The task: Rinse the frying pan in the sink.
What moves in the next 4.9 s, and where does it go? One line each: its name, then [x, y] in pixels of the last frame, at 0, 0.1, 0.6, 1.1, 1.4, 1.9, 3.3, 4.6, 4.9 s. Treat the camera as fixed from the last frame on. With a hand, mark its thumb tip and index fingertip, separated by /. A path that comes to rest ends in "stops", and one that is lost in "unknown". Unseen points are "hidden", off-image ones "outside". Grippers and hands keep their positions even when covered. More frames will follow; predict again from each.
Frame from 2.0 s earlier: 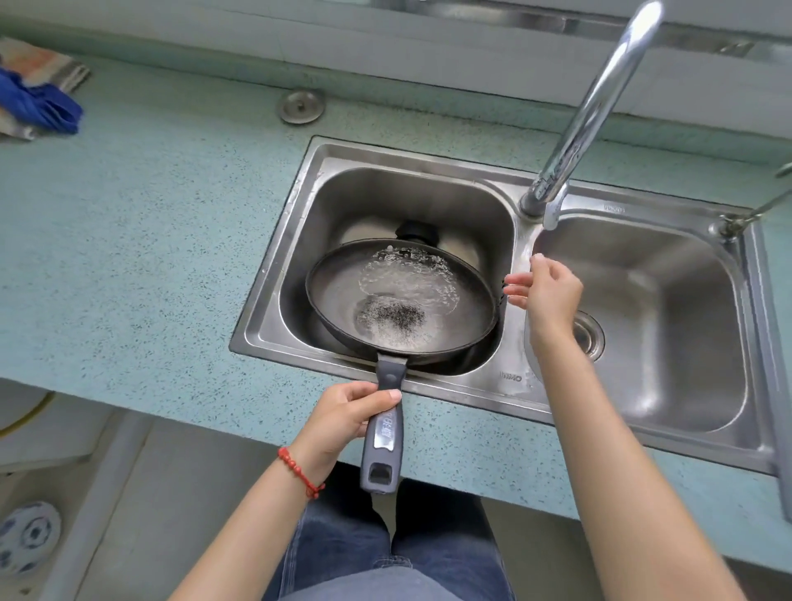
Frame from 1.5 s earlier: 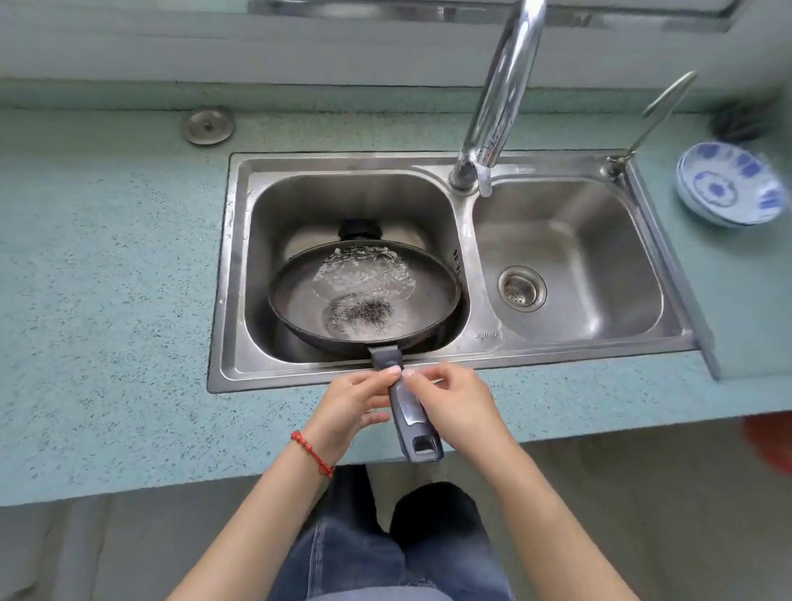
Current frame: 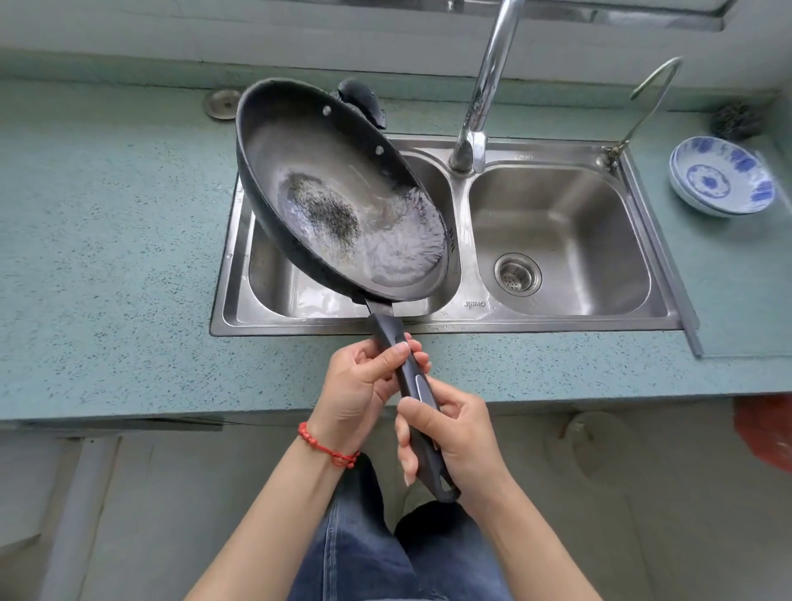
black frying pan: [340, 198] [337, 192] [316, 196] [304, 147] [314, 147] [341, 180] [359, 161] [305, 160] [301, 174]
left hand: [409, 347]/[417, 346] [408, 344]/[414, 343] [392, 341]/[393, 345] [393, 323]/[390, 319] [390, 323]/[396, 318] [396, 324]/[392, 330] [408, 325]/[401, 324] [386, 306]/[398, 306] [379, 312]/[389, 312]
right hand: [389, 412]/[390, 402] [390, 403]/[391, 405] [385, 383]/[372, 384] [374, 387]/[365, 354] [382, 387]/[368, 358] [390, 382]/[378, 394] [399, 383]/[389, 390] [384, 359]/[372, 374] [367, 364]/[362, 376]

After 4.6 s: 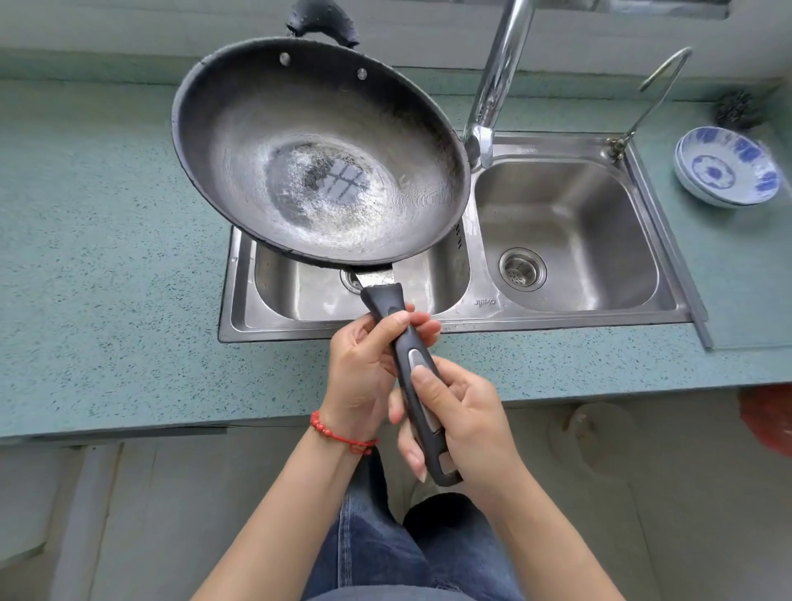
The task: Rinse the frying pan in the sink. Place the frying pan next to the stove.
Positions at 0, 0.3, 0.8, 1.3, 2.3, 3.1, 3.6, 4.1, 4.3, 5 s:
black frying pan: [324, 164] [312, 175] [308, 213] [219, 430] hidden hidden hidden hidden hidden hidden
left hand: [407, 311]/[420, 311] [399, 317]/[409, 317] [408, 329]/[419, 332] [400, 427]/[405, 435] outside unknown
right hand: [412, 368]/[399, 383] [394, 372]/[385, 384] [413, 385]/[409, 399] [437, 503]/[463, 519] outside unknown

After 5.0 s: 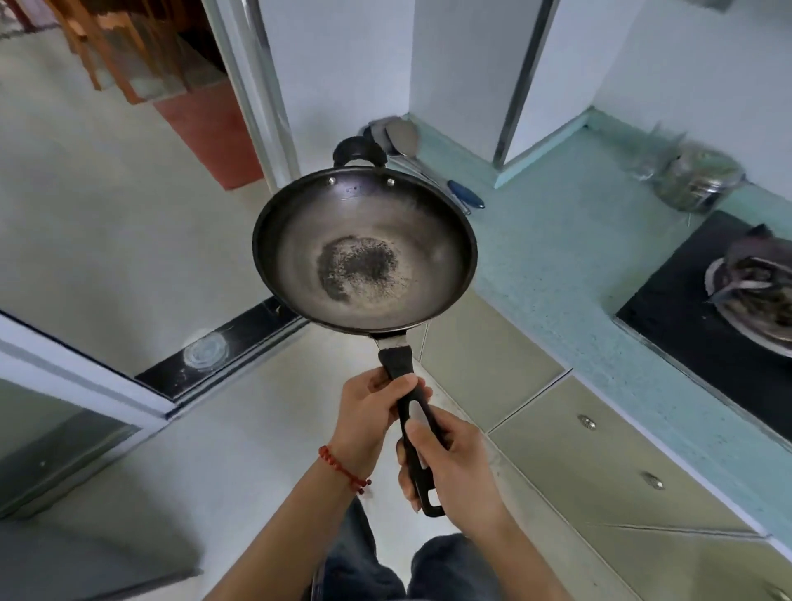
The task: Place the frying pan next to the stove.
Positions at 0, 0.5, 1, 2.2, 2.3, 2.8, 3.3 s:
black frying pan: [365, 255] [510, 210] [607, 175] [614, 149] [614, 150] [614, 153] [612, 164]
left hand: [412, 376]/[423, 383] [512, 328]/[519, 338] [592, 278]/[600, 284] [594, 242]/[597, 245] [599, 243]/[602, 246] [625, 244]/[621, 255] [588, 268]/[581, 257]
right hand: [409, 415]/[415, 448] [498, 351]/[492, 368] [586, 289]/[577, 306] [585, 249]/[578, 253] [592, 250]/[583, 257] [628, 249]/[620, 247] [658, 285]/[663, 299]

